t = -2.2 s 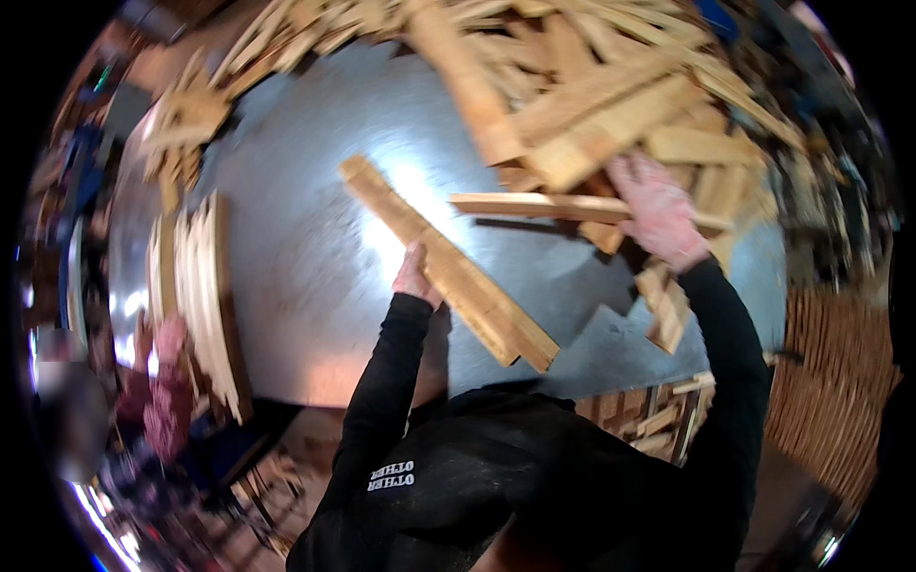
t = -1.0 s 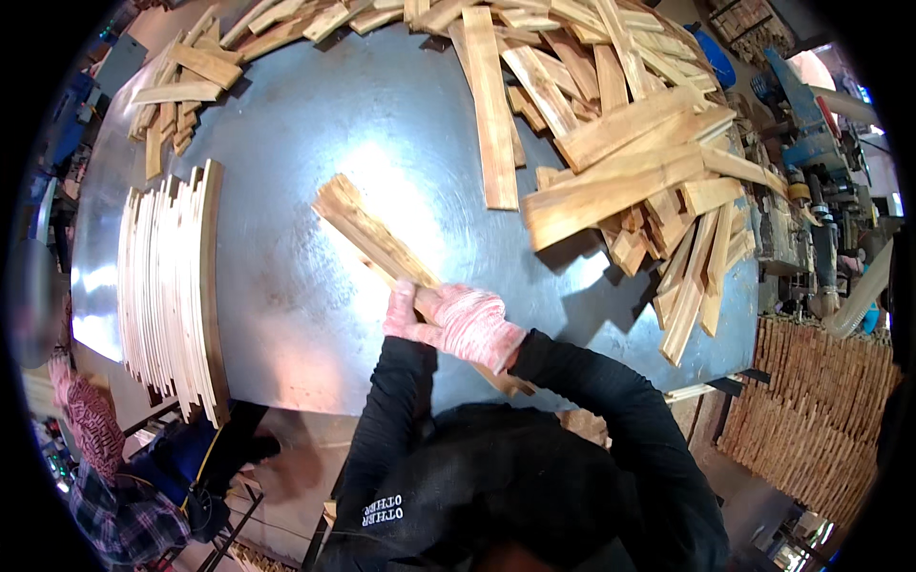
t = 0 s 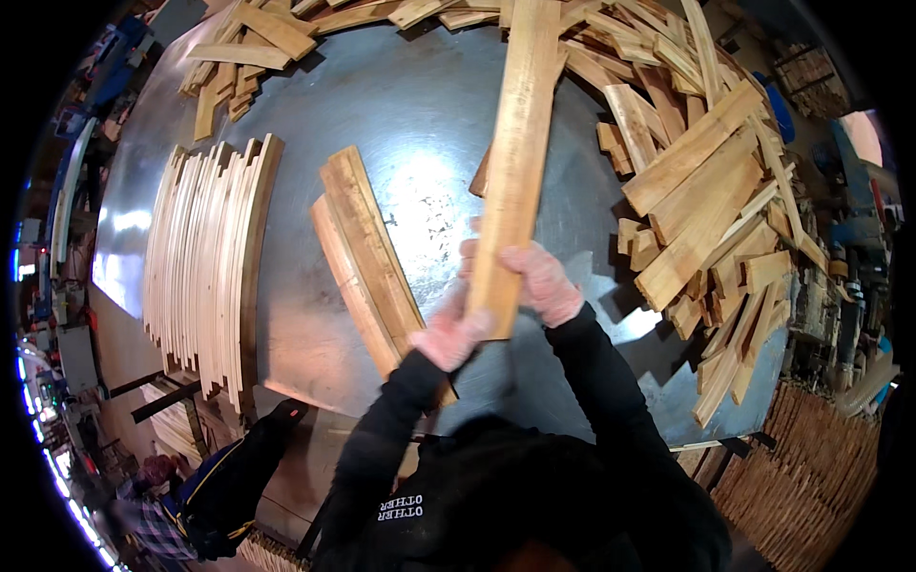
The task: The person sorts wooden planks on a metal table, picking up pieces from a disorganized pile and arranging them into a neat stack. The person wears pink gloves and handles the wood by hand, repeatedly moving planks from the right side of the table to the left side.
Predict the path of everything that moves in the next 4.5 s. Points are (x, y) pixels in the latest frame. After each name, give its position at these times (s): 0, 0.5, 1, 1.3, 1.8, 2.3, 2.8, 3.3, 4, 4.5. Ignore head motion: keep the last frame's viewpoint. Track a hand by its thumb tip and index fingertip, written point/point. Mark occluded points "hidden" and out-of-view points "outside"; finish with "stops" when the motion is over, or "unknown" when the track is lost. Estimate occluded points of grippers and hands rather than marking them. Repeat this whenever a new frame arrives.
small bunch of wooden planks: (369, 272) (369, 272) (371, 263) (391, 258) (408, 293) (435, 331) (437, 306) (446, 294) (430, 275) (290, 211)
pale flat plank: (518, 164) (278, 26) (288, 29) (288, 29) (288, 29) hidden hidden hidden hidden hidden
brown grained plank: hidden (519, 116) (506, 207) outside hidden hidden hidden hidden hidden hidden
wide wooden plank: (701, 233) (701, 233) (701, 233) (705, 237) (711, 245) (712, 282) (480, 281) (460, 282) hidden hidden
extra-long wooden plank: hidden hidden hidden hidden hidden hidden hidden (685, 153) (685, 153) (580, 117)
left hand: (468, 308)/(458, 286) (280, 120)/(256, 130) (417, 333)/(356, 324) (422, 319)/(363, 309) (418, 321)/(373, 294) (433, 322)/(463, 292) (446, 310)/(463, 305) (485, 367)/(471, 331) (474, 366)/(486, 340) (349, 328)/(364, 299)
right hand: (507, 254)/(478, 228) (494, 160)/(550, 143) (504, 283)/(513, 255) (548, 29)/(575, 27) (691, 206)/(737, 234) (634, 326)/(678, 300) (515, 364)/(498, 338) (494, 361)/(474, 340) (475, 372)/(469, 339) (557, 121)/(555, 104)

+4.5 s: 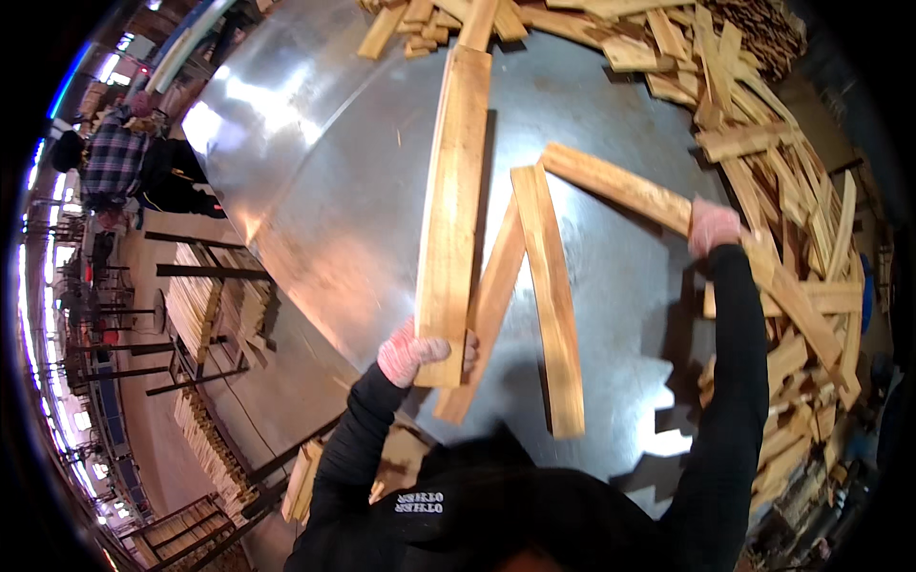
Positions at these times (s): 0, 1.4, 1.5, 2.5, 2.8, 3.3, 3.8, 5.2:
long yellowish plank: hidden (473, 334) (476, 337) (474, 381) (340, 203) (332, 279) stops
bundle of long wooden planks: hidden (551, 341) (551, 335) (450, 286) stops
extra-long wooden plank: (716, 236) (779, 280) (779, 280) (779, 280) (779, 280) (779, 280) (779, 280) hidden
left hand: (445, 349)/(465, 321) (453, 387)/(497, 379) (457, 393)/(501, 383) (458, 348)/(479, 330) (315, 275)/(295, 264) (661, 395)/(683, 353) (734, 468)/(761, 412) (508, 388)/(503, 376)
right hand: (696, 231)/(701, 213) (569, 390)/(528, 360) (549, 386)/(528, 353) (554, 414)/(533, 388) (709, 425)/(725, 410) (725, 514)/(741, 513) (744, 491)/(739, 475) (646, 426)/(683, 408)

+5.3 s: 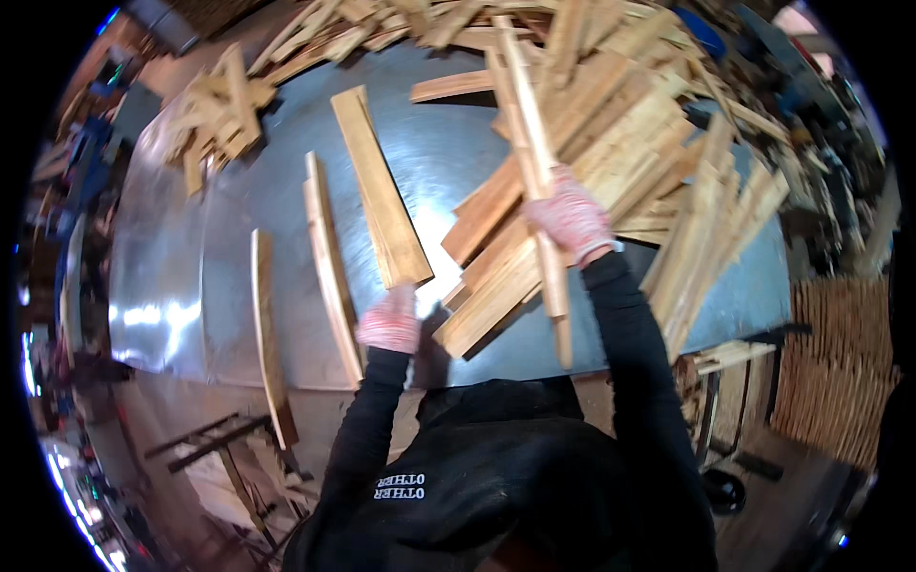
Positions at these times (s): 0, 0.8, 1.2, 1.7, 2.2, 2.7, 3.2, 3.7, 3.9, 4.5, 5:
bundle of long wooden planks: (329, 272) (308, 287) (279, 282) (290, 260) (277, 282) (255, 275) (255, 275) (255, 275) (260, 269) (273, 290) (273, 290)
pair of flat planks: (381, 189) (381, 189) (382, 184) (313, 194) (322, 195) (311, 198) (293, 193) (211, 125) stops
slender wooden planks: (534, 186) (306, 262) hidden hidden hidden hidden hidden hidden hidden hidden hidden
bunch of narrow planks: hidden hidden hidden hidden hidden hidden (338, 209) (338, 209) (338, 209) (342, 249) (312, 271)
left hand: (405, 296)/(391, 291) (321, 319)/(322, 319) (284, 316)/(309, 305) (316, 295)/(317, 281) (311, 342)/(293, 332) (308, 334)/(281, 313) (318, 266)/(340, 260) (251, 184)/(230, 183) (308, 308)/(269, 291) (383, 304)/(343, 284) (348, 314)/(337, 298)
right hand: (532, 208)/(553, 179) (337, 323)/(342, 293) (355, 277)/(375, 227) (343, 321)/(350, 277) (333, 265)/(352, 209) (333, 242)/(331, 234) (346, 250)/(365, 226) (398, 250)/(420, 190) (409, 235)/(433, 184) (336, 257)/(370, 238) (395, 225)/(416, 173)

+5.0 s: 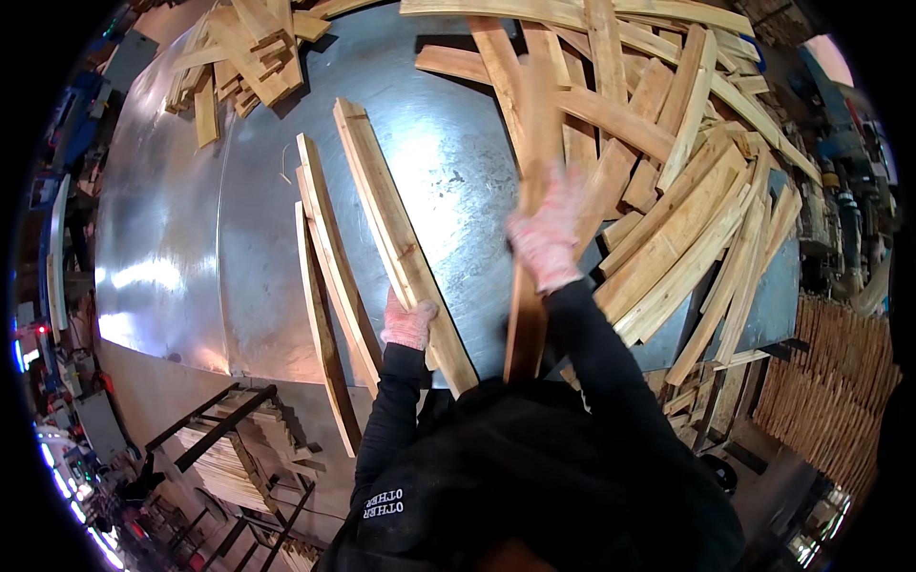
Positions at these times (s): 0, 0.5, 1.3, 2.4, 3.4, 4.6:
long yellowish plank: (322, 329) (322, 329) (265, 293) (246, 323) stops
bunch of narrow planks: (401, 250) (419, 233) (385, 248) hidden hidden hidden
reddish flat plank: hidden hidden hidden (561, 291) (748, 382) hidden
pair of long pale planks: hidden hidden hidden hidden (639, 218) (590, 243)
left hand: (430, 299)/(412, 278) (466, 295)/(420, 275) (284, 346)/(279, 347) (543, 347)/(544, 326) (598, 279)/(604, 217) (598, 308)/(568, 286)
right hand: (510, 211)/(546, 161) (507, 187)/(538, 146) (400, 296)/(420, 229) (593, 290)/(609, 248) (733, 393)/(728, 391) (696, 299)/(733, 290)

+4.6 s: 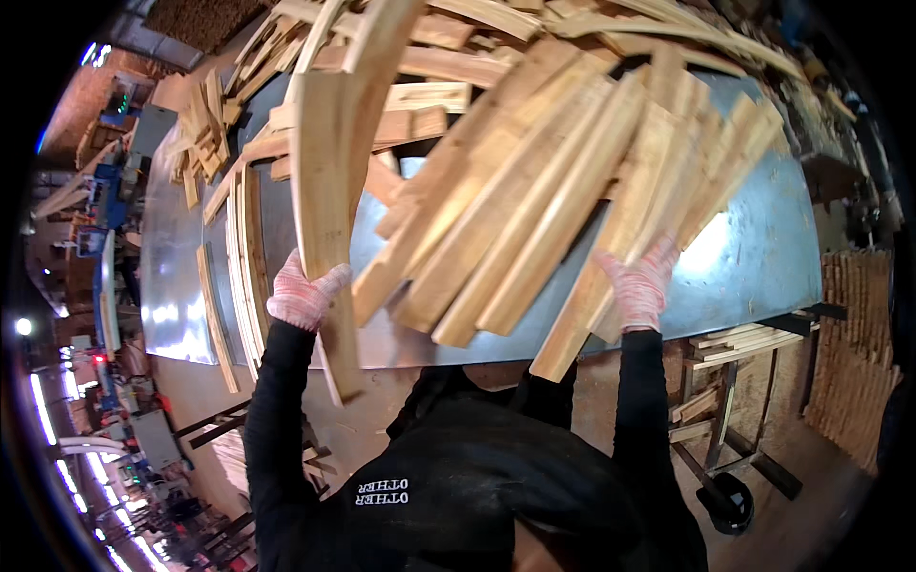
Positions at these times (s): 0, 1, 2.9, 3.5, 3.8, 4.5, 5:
long yellowish plank: (215, 317) (215, 317) (215, 317) (218, 285) (218, 294) (193, 295) (187, 301)
bundle of long wooden planks: (248, 272) (248, 272) (204, 230) (250, 272) (225, 284) (200, 298) (192, 302)
left hand: (345, 265)/(331, 250) (326, 236)/(322, 214) (186, 225)/(193, 209) (237, 332)/(219, 336) (219, 317)/(228, 321) (196, 331)/(197, 323) (167, 281)/(166, 279)
right hand: (616, 259)/(683, 240) (333, 237)/(332, 163) (191, 224)/(199, 189) (268, 300)/(278, 260) (239, 309)/(245, 272) (205, 328)/(210, 309) (228, 193)/(229, 174)

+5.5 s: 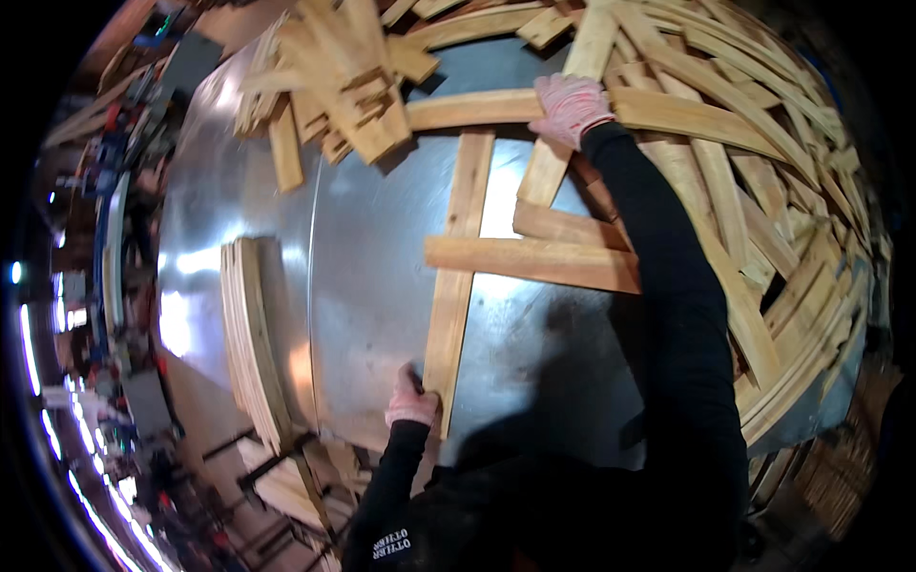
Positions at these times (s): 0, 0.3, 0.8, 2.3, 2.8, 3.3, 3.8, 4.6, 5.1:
long knotted plank: (455, 279) (446, 296) (363, 388) (344, 440) (444, 337) (447, 360) (429, 356) (425, 337) (429, 346)
extra-long pale plank: (601, 109) (605, 160) (702, 192) hidden hidden hidden hidden hidden hidden
long reddish-brown plank: (544, 262) (544, 262) (544, 262) (544, 262) (608, 334) (526, 344) (529, 334) (468, 30) (468, 30)
long tan plank: hidden hidden hidden (522, 236) (617, 297) (595, 303) (627, 286) hidden hidden
left hand: (433, 394)/(412, 369) (455, 396)/(413, 369) (402, 469)/(409, 446) (431, 499)/(425, 465) (471, 421)/(460, 397) (472, 430)/(454, 404) (471, 431)/(417, 403) stops
right hand: (538, 119)/(548, 90) (574, 200)/(598, 160) (653, 258)/(677, 211) (594, 295)/(577, 235) (625, 370)/(573, 325) (573, 352)/(582, 347) (516, 412)/(549, 366) (558, 226)/(563, 175) (765, 152)/(727, 78)

